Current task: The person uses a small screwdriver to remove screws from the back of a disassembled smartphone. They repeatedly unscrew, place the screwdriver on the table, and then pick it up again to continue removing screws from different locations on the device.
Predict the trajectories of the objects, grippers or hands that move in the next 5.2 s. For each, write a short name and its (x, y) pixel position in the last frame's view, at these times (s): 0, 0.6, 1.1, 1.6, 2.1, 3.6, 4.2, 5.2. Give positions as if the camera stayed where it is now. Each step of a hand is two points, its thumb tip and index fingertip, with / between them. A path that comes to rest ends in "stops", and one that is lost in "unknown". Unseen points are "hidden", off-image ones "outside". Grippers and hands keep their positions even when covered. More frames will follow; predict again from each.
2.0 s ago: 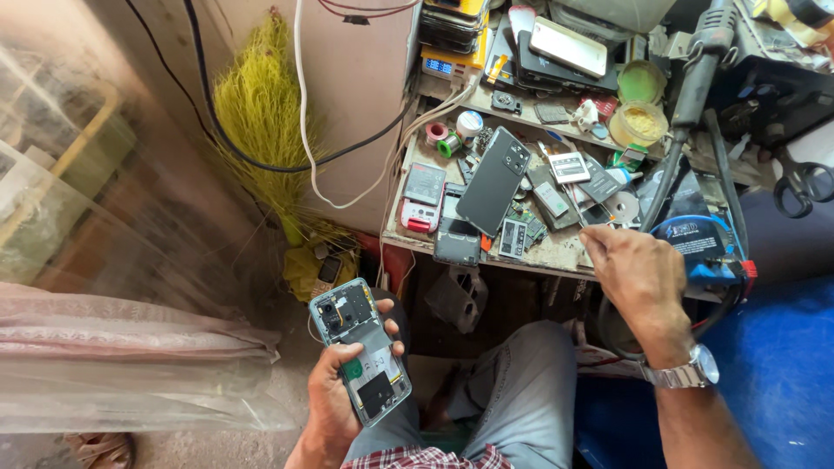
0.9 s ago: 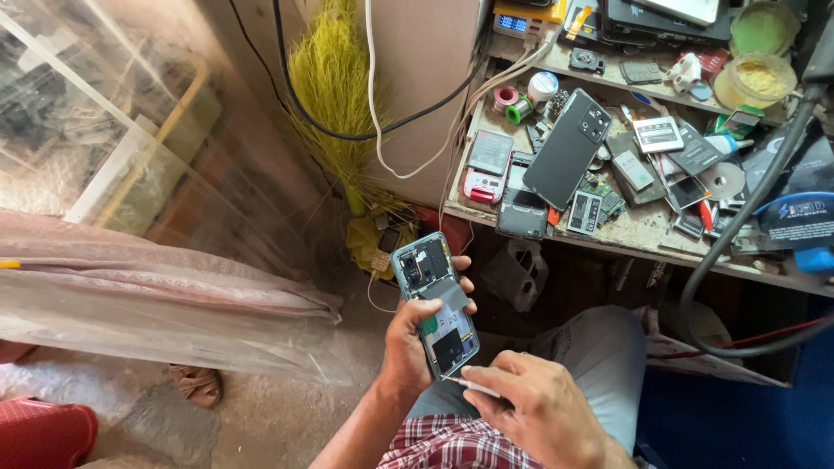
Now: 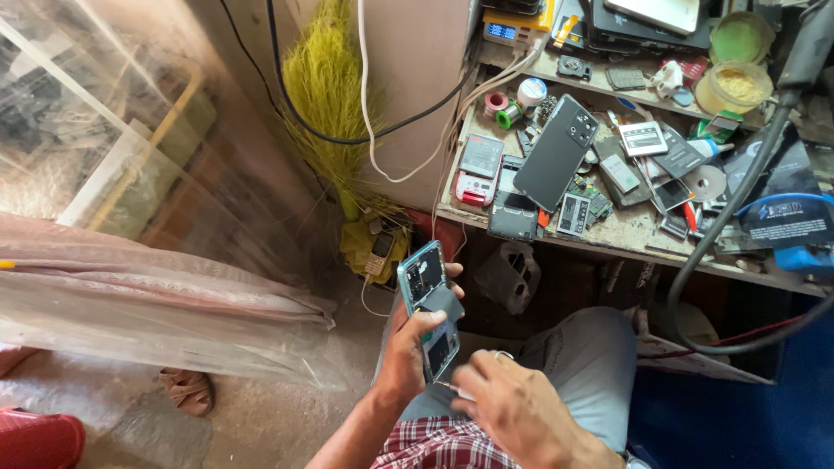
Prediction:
small silver screwdriver: (469, 395) (478, 391) (479, 390) (476, 389) (490, 386) (501, 367) (465, 393) (467, 393)
left hand: (438, 318)/(448, 267) (442, 320)/(453, 270) (443, 315)/(455, 266) (444, 316)/(454, 268) (442, 309)/(459, 268) (413, 298)/(453, 281) (416, 299)/(452, 280) (442, 311)/(455, 283)
right hand: (456, 408)/(468, 389) (455, 405)/(457, 377) (459, 406)/(454, 367) (460, 401)/(461, 368) (473, 396)/(475, 376) (496, 375)/(486, 346) (455, 404)/(446, 384) (450, 397)/(458, 386)

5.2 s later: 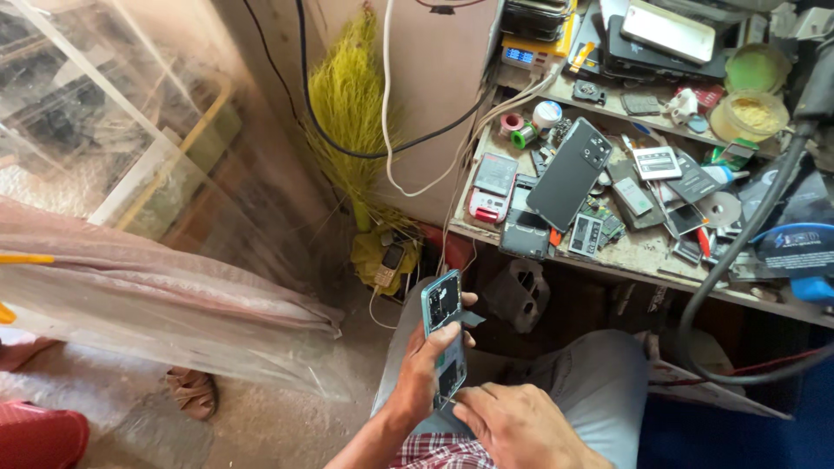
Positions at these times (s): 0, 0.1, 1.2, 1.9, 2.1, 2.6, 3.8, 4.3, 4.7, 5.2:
opened blue smartphone: (444, 339) (444, 337) (446, 339) (448, 341) (448, 344) (447, 343) (444, 359) (459, 371) (464, 380) (468, 373)
small silver screwdriver: (474, 409) (474, 411) (484, 409) (479, 407) (486, 410) (471, 404) (687, 253) (577, 346) (531, 368) (517, 370)
left hand: (452, 326)/(466, 299) (451, 326)/(467, 298) (455, 328)/(468, 299) (454, 330)/(468, 302) (452, 329)/(470, 304) (446, 322)/(473, 303) (443, 357)/(462, 313) (451, 341)/(488, 327) (469, 371)/(496, 340) (476, 386)/(491, 344)
right hand: (457, 412)/(465, 402) (466, 420)/(464, 401) (464, 420)/(465, 392) (462, 420)/(466, 385) (471, 417)/(470, 402) (455, 416)/(453, 393) (673, 248)/(682, 242) (579, 356)/(575, 330) (517, 369)/(526, 353) (509, 366)/(515, 362)

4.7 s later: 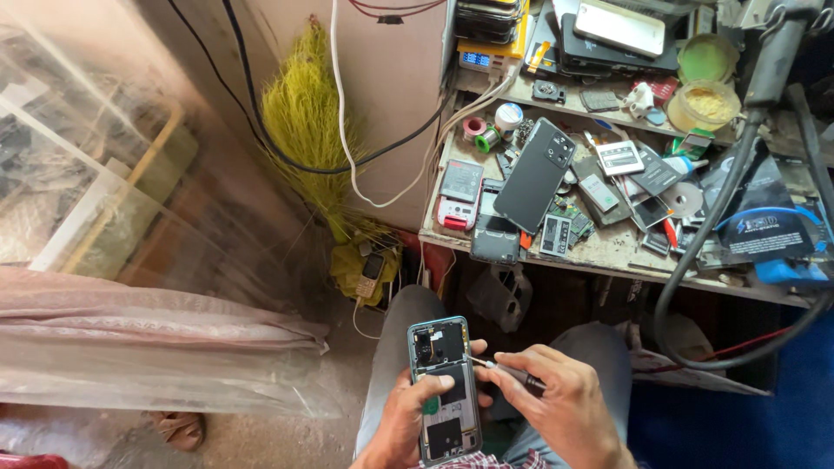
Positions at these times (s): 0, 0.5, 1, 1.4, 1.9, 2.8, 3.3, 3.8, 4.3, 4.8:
small silver screwdriver: (509, 373) (496, 376) (492, 378) (488, 377) (485, 377) (498, 376) (499, 374) (562, 332) (657, 247) (656, 257)
left hand: (448, 382)/(475, 346) (457, 395)/(470, 350) (447, 392)/(466, 351) (443, 392)/(467, 354) (448, 396)/(467, 354) (449, 393)/(465, 353) (447, 391)/(468, 352) (438, 392)/(466, 351) (433, 395)/(459, 353) (431, 393)/(463, 353)
right hand: (495, 376)/(504, 358) (488, 372)/(495, 368) (478, 380)/(486, 371) (478, 387)/(484, 374) (478, 387)/(493, 378) (481, 377)/(480, 351) (487, 377)/(490, 362) (557, 337)/(562, 318) (639, 246)/(645, 238) (636, 263)/(642, 240)

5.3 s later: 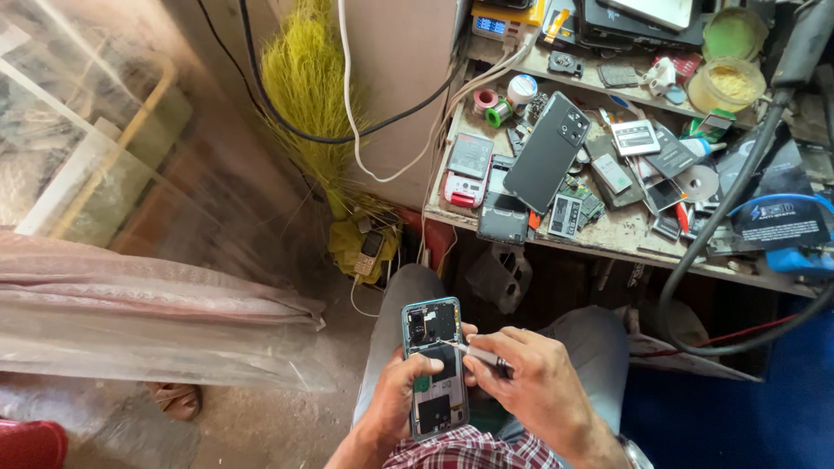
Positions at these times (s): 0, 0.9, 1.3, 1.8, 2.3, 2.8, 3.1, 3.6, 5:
opened blue smartphone: (435, 369) (441, 357) (441, 354) (444, 347) (446, 351) (443, 357) stops
small silver screwdriver: (482, 356) (478, 353) (479, 354) (487, 349) (494, 353) (498, 350) (496, 349) (492, 350) (683, 235)
left hand: (432, 367)/(465, 328) (444, 367)/(460, 323) stops
right hand: (471, 363)/(474, 341) (466, 355)/(479, 353) (468, 360)/(476, 351) (474, 358)/(473, 327) (477, 360)/(476, 326) (487, 359)/(490, 341) (481, 356)/(484, 338) (476, 358)/(478, 338) (663, 235)/(664, 222)

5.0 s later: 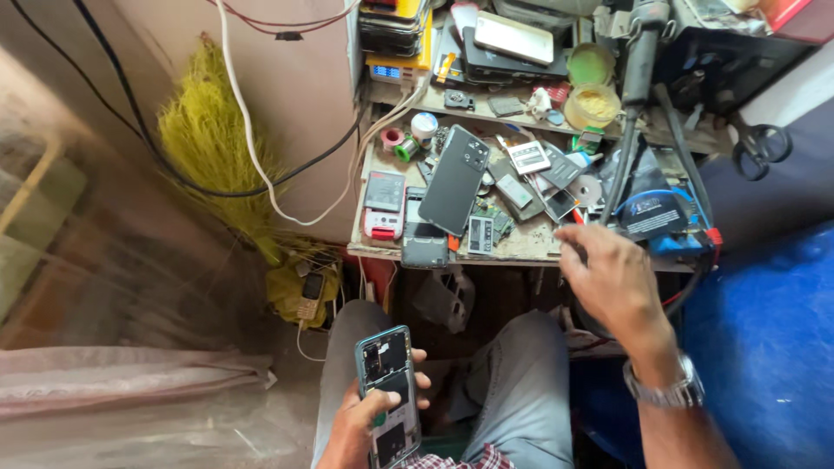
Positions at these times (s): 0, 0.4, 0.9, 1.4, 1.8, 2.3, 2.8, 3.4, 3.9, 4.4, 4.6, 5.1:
small silver screwdriver: (573, 244) (561, 230) (431, 380) (406, 388) (409, 378) (406, 380) (413, 394) (429, 383) (426, 382) (427, 382) (423, 382) (538, 285)
left hand: (389, 401)/(407, 352) (389, 400)/(408, 352) (383, 398)/(412, 352) (388, 394)/(411, 359) (385, 397)/(401, 370) (394, 396)/(399, 376) (390, 395)/(398, 353) (399, 394)/(405, 349) (403, 394)/(410, 356) (402, 391)/(408, 351) (401, 394)/(412, 360) (395, 407)/(419, 365)
right hand: (558, 247)/(558, 234) (555, 228)/(555, 222) (425, 394)/(424, 367) (394, 399)/(395, 374) (401, 388)/(401, 362) (395, 387)/(395, 365) (402, 397)/(411, 383) (410, 399)/(412, 363) (412, 392)/(410, 360) (409, 396)/(411, 360) (412, 393)/(412, 373) (524, 287)/(521, 272)

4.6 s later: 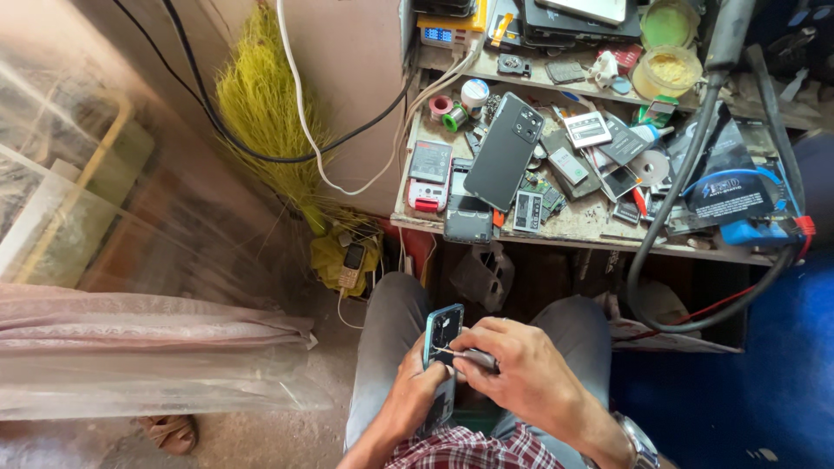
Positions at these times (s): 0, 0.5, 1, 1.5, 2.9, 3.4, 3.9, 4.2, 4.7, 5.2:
small silver screwdriver: (469, 356) (601, 267) (626, 211) (477, 344) (464, 345) (466, 346) (469, 346) (467, 346) (468, 345) (476, 342)
left hand: (444, 365)/(456, 332) (438, 377)/(463, 338) (436, 380)/(465, 339) (432, 378)/(443, 309) (437, 365)/(440, 300) (437, 365)/(437, 301) (439, 365)/(436, 303) (436, 365)/(435, 302) (442, 367)/(442, 303) (442, 372)/(444, 306)
right hand: (458, 365)/(458, 346) (584, 267)/(582, 251) (616, 211)/(619, 204) (470, 351)/(466, 330) (453, 359)/(457, 340) (457, 358)/(454, 335) (454, 358)/(452, 329) (452, 356)/(452, 328) (455, 354)/(458, 328) (466, 351)/(472, 333)

